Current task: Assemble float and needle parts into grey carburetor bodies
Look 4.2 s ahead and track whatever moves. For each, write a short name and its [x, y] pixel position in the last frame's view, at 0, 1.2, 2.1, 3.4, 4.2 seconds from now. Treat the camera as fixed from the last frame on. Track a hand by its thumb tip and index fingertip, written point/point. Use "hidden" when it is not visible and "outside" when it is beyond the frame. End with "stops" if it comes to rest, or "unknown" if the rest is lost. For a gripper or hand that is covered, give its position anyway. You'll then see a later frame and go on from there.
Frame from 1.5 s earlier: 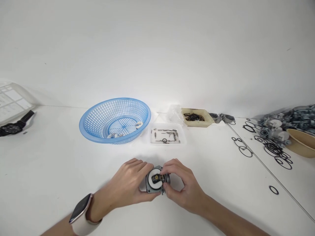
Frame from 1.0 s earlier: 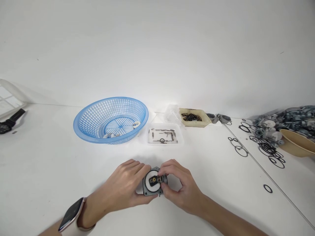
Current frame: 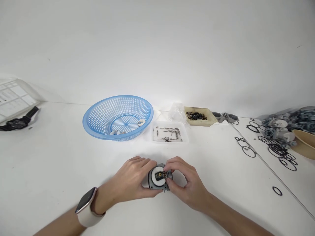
left hand: [159, 187]/[154, 173] [163, 189]/[159, 166] stops
right hand: [171, 178]/[164, 174] [169, 175]/[166, 169] stops

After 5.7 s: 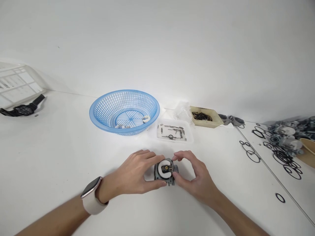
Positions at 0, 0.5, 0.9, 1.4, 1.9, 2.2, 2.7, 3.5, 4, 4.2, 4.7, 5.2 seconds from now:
left hand: [166, 182]/[166, 161] [166, 182]/[167, 160] [166, 183]/[165, 161] [166, 185]/[167, 161] [167, 186]/[167, 162] [167, 184]/[166, 162] [168, 185]/[167, 161] [168, 187]/[167, 162] [166, 184]/[167, 162] [166, 184]/[167, 161] [169, 181]/[172, 165] [169, 181]/[172, 161]
right hand: [178, 172]/[174, 157] [178, 173]/[173, 158] [178, 172]/[172, 157] [178, 173]/[172, 158] [180, 174]/[173, 158] [179, 173]/[174, 156] [179, 173]/[174, 153] [178, 132]/[177, 127] unknown

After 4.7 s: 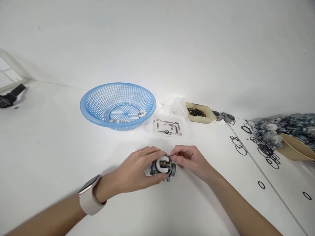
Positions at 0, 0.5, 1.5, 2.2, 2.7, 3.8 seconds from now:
grey carburetor body with white float: [164, 167] [163, 167] [164, 167] [162, 168] [161, 168] [166, 174]
small metal float pin: [170, 156] [169, 159] [170, 161] [166, 163] hidden [170, 163]
left hand: [164, 174]/[168, 159] [165, 175]/[168, 156] [168, 175]/[168, 156] [169, 177]/[168, 158] [170, 177]/[169, 158] [159, 174]/[170, 175]
right hand: [170, 158]/[170, 162] [172, 159]/[168, 162] [176, 161]/[170, 162] [173, 164]/[165, 164] [171, 164]/[163, 164] [173, 162]/[171, 166]

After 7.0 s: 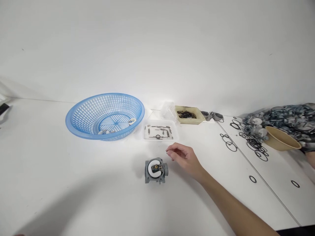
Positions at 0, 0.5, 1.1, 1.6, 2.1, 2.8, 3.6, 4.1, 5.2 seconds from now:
right hand: [168, 151]/[167, 154] [168, 151]/[167, 154] [172, 145]/[169, 142] [162, 182]/[159, 165] [166, 171]/[162, 166] [167, 173]/[165, 165] [195, 145]/[195, 177] [227, 163]/[210, 154] [168, 166]/[173, 174]

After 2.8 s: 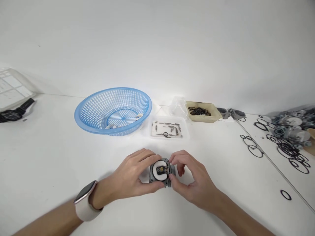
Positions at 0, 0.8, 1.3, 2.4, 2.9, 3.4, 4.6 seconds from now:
right hand: [174, 176]/[171, 168] [209, 148]/[208, 187] [255, 176]/[230, 161] [175, 169]/[180, 179] [182, 164]/[177, 168] [178, 167]/[179, 172] [173, 175]/[171, 176]

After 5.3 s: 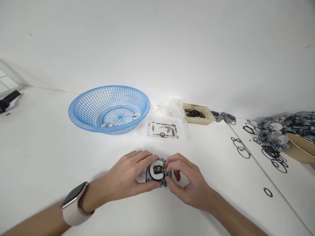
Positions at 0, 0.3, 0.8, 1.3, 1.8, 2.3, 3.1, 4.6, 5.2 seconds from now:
left hand: [158, 182]/[159, 161] [158, 183]/[159, 162] [160, 184]/[160, 162] [159, 183]/[160, 162] [158, 182]/[160, 163] [160, 183]/[159, 163] [159, 183]/[160, 163] [160, 188]/[161, 165] [158, 187]/[159, 164]
right hand: [170, 177]/[167, 177] [170, 176]/[167, 176] [169, 174]/[165, 176] [169, 175]/[164, 174] [169, 174]/[162, 171] [170, 175]/[163, 169] [171, 182]/[165, 168] [171, 180]/[163, 170] [171, 180]/[163, 171]

